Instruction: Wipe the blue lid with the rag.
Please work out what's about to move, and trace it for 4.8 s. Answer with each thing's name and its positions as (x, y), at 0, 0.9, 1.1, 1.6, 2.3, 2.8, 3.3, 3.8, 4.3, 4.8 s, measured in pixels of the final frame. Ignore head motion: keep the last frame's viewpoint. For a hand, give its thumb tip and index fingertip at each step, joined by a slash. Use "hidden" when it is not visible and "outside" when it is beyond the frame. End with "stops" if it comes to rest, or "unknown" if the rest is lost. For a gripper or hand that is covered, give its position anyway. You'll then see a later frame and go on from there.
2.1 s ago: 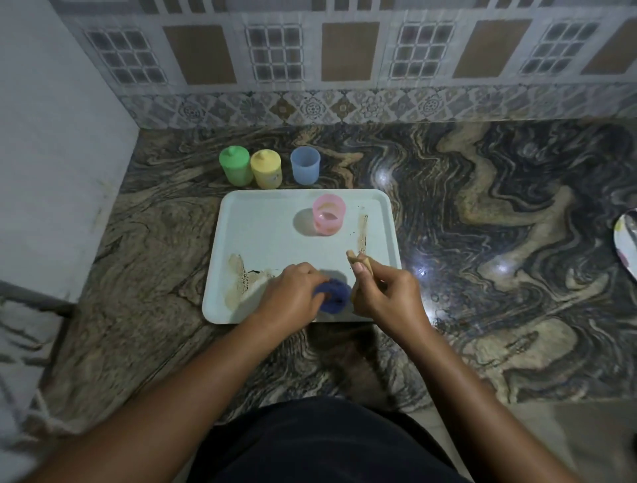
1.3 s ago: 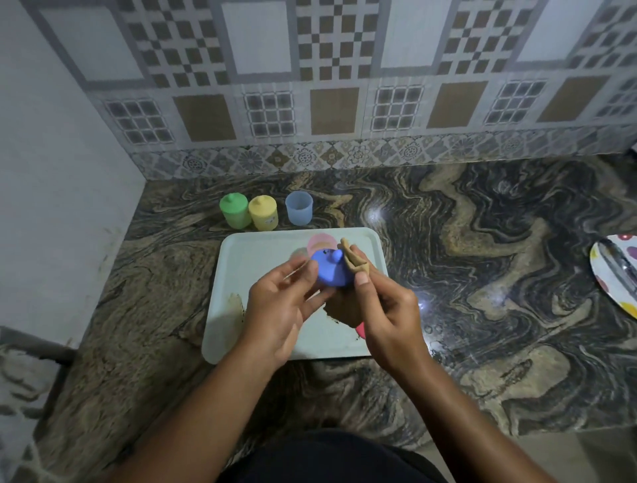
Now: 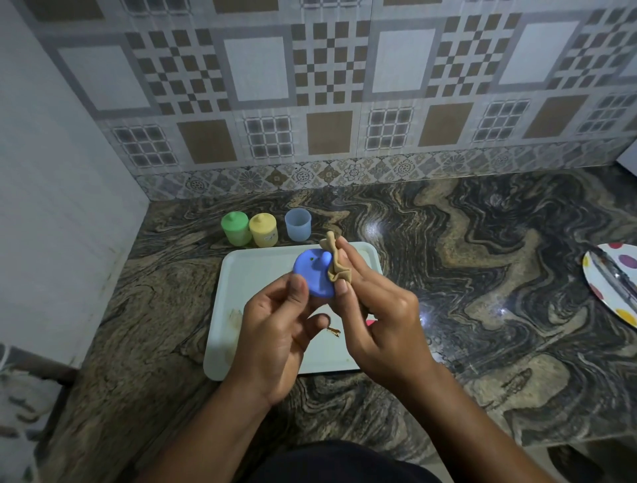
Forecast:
blue lid: (315, 273) (311, 278) (311, 274) (314, 278) (309, 275) (308, 284) (311, 281) (311, 273) (310, 284) (306, 279)
left hand: (306, 278)/(330, 266) (287, 267)/(326, 266) (311, 284)/(329, 266) (299, 279)/(328, 276) (299, 281)/(319, 267) (287, 276)/(316, 276) (294, 281)/(320, 279) (286, 274)/(313, 271) (280, 270)/(318, 272) (280, 263)/(315, 260)
right hand: (345, 280)/(336, 253) (340, 284)/(327, 261) (344, 279)/(331, 258) (345, 280)/(330, 262) (338, 283)/(327, 259) (339, 281)/(324, 273) (340, 277)/(326, 261) (359, 263)/(336, 261) (339, 275)/(322, 258) (332, 281)/(319, 259)

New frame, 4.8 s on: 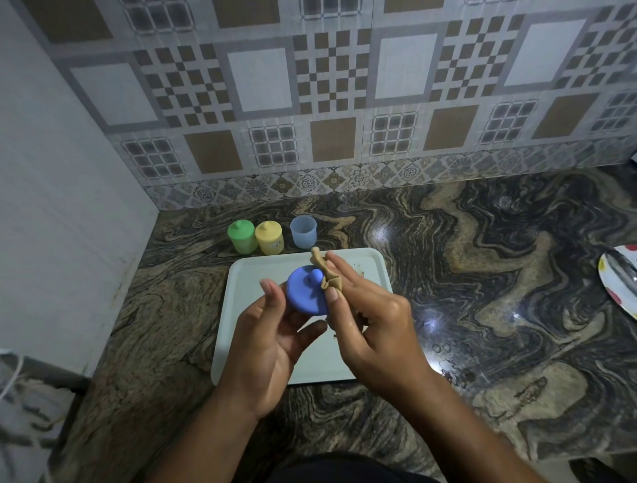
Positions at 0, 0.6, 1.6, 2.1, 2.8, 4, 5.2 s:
blue lid: (309, 290) (309, 284) (307, 300) (313, 298) (319, 292) (292, 276) (274, 271)
tan rag: (327, 273) (330, 272) (334, 307) (342, 296) (338, 278) (315, 260) (291, 246)
left hand: (282, 275)/(318, 270) (300, 285)/(322, 274) (289, 296)/(297, 272) (307, 310)/(303, 285) (299, 299)/(302, 276) (279, 280)/(300, 269) (268, 278)/(277, 273)
right hand: (335, 291)/(321, 269) (337, 290)/(325, 268) (342, 273)/(321, 292) (347, 268)/(317, 278) (347, 262)/(316, 279) (327, 278)/(315, 252) (305, 252)/(297, 264)

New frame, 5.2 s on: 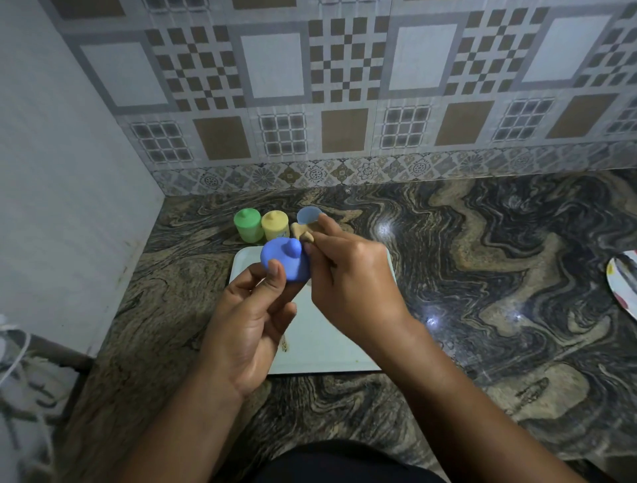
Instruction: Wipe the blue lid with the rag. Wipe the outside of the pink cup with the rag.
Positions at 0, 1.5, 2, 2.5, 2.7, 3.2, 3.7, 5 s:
blue lid: (285, 259) (302, 281) (300, 213) (315, 211) (316, 211) (313, 213) stops
tan rag: (303, 234) (323, 264) (331, 201) (336, 199) (339, 200) (342, 197) (353, 197) (359, 241)
left hand: (279, 265)/(288, 261) (297, 276)/(296, 264) (295, 211)/(293, 207) (315, 206)/(311, 204) (314, 207)/(308, 205) (308, 213)/(312, 205) (315, 199)/(314, 188) (324, 222)/(323, 219)
right hand: (316, 241)/(307, 253) (328, 272)/(313, 261) (334, 216)/(333, 211) (337, 207)/(337, 205) (342, 208)/(341, 206) (346, 205)/(343, 201) (361, 196)/(351, 211) (328, 265)/(335, 247)

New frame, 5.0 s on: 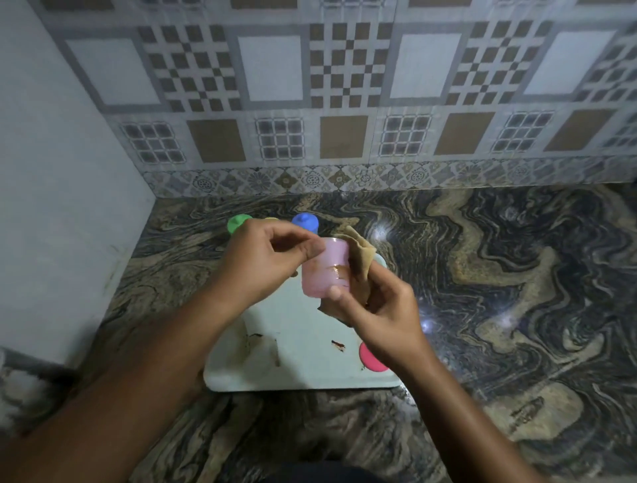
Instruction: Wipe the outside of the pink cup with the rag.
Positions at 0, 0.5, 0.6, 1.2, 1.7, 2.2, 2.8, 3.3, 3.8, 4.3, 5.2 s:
tan rag: (359, 262) (364, 267) (358, 271) (379, 272) (371, 267) (364, 267) (355, 269) (356, 263) (364, 263) (358, 250) (351, 253)
translucent pink cup: (325, 268) (321, 268) (319, 276) (339, 275) (332, 269) (332, 274) (328, 278) (327, 271) (328, 275) (330, 272) (331, 280)
left hand: (322, 242)/(322, 237) (298, 244)/(305, 244) (307, 245)/(309, 247) (321, 248)/(331, 231) (314, 251)/(324, 235) (322, 256)/(325, 240) (337, 253)/(337, 241) (315, 251)/(321, 230) (312, 254)/(324, 237) (313, 252)/(327, 239) (321, 259)/(326, 249)
right hand: (326, 286)/(334, 267) (314, 307)/(332, 306) (311, 319)/(329, 308) (332, 309)/(349, 308) (325, 307)/(341, 293) (320, 306)/(348, 280) (316, 310)/(347, 266) (362, 280)/(354, 250) (343, 284)/(344, 247) (319, 310)/(358, 239) (313, 313)/(350, 246)

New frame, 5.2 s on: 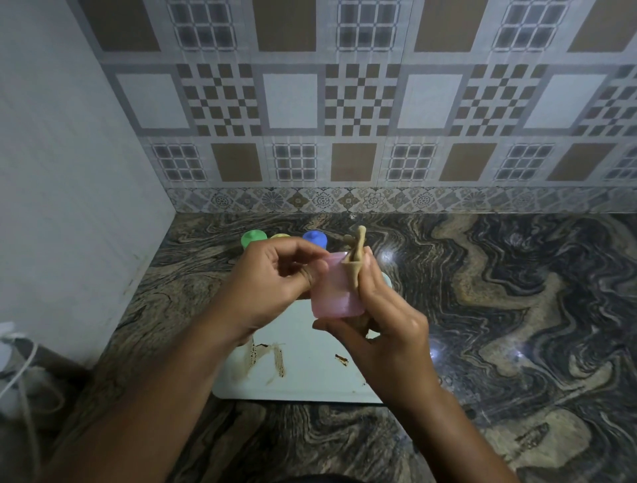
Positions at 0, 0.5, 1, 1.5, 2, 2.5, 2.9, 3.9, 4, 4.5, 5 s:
tan rag: (355, 263) (354, 266) (366, 254) (376, 259) (365, 263) (371, 266) (371, 268) (372, 259) (365, 258) (359, 263) (351, 271)
left hand: (327, 266)/(333, 258) (338, 268)/(336, 264) (330, 245)/(340, 245) (333, 259)/(338, 248) (321, 261)/(330, 255) (323, 265)/(327, 265) (321, 262)/(327, 263) (316, 254)/(322, 252) (318, 252)/(321, 255) (328, 260)/(329, 261) (322, 262)/(328, 261)
right hand: (319, 317)/(355, 257) (316, 322)/(359, 262) (321, 312)/(361, 250) (330, 315)/(371, 254) (326, 316)/(365, 257) (325, 319)/(362, 259) (328, 324)/(366, 264) (338, 305)/(372, 251) (324, 311)/(360, 258) (326, 312)/(358, 262) (318, 321)/(352, 264)

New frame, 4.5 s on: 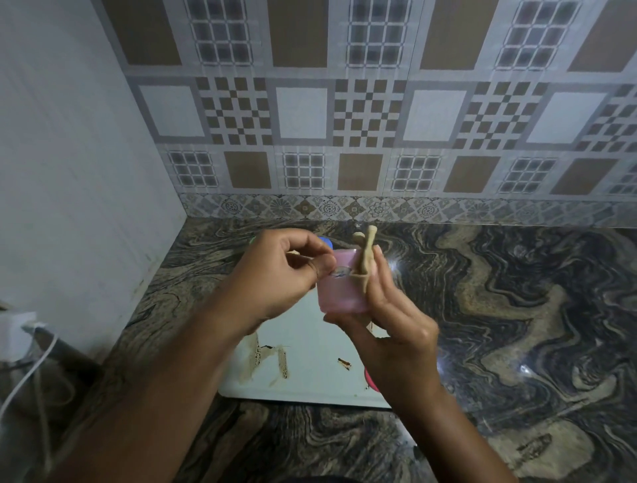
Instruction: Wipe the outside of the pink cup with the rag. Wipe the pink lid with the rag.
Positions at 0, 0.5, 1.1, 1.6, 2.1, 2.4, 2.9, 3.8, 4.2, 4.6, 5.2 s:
tan rag: (364, 264) (356, 272) (378, 281) (378, 268) (377, 266) (375, 269) (402, 309) (412, 355) (404, 315) (375, 288) (374, 286)
translucent pink cup: (341, 282) (336, 287) (345, 282) (351, 259) (353, 250) (352, 249) (354, 254) stops
pink lid: (370, 380) (370, 380) (370, 380) (370, 380) (370, 380) (370, 380) (370, 380) (383, 344) (364, 296) (352, 281) (349, 288)
left hand: (335, 260)/(336, 261) (329, 263)/(335, 261) (330, 276)/(331, 274) (351, 266)/(353, 267) (354, 257)/(353, 263) (355, 254)/(352, 252) (363, 286)/(364, 279) (388, 339)/(389, 330) (363, 306)/(347, 294) (358, 297)/(369, 276) (340, 287)/(363, 289)
right hand: (332, 310)/(363, 263) (324, 319)/(357, 265) (393, 268)/(374, 276) (392, 249)/(381, 270) (387, 249)/(375, 257) (389, 251)/(375, 258) (412, 297)/(402, 295) (423, 349)/(412, 327) (416, 316)/(406, 292) (373, 312)/(376, 278) (375, 310)/(369, 277)

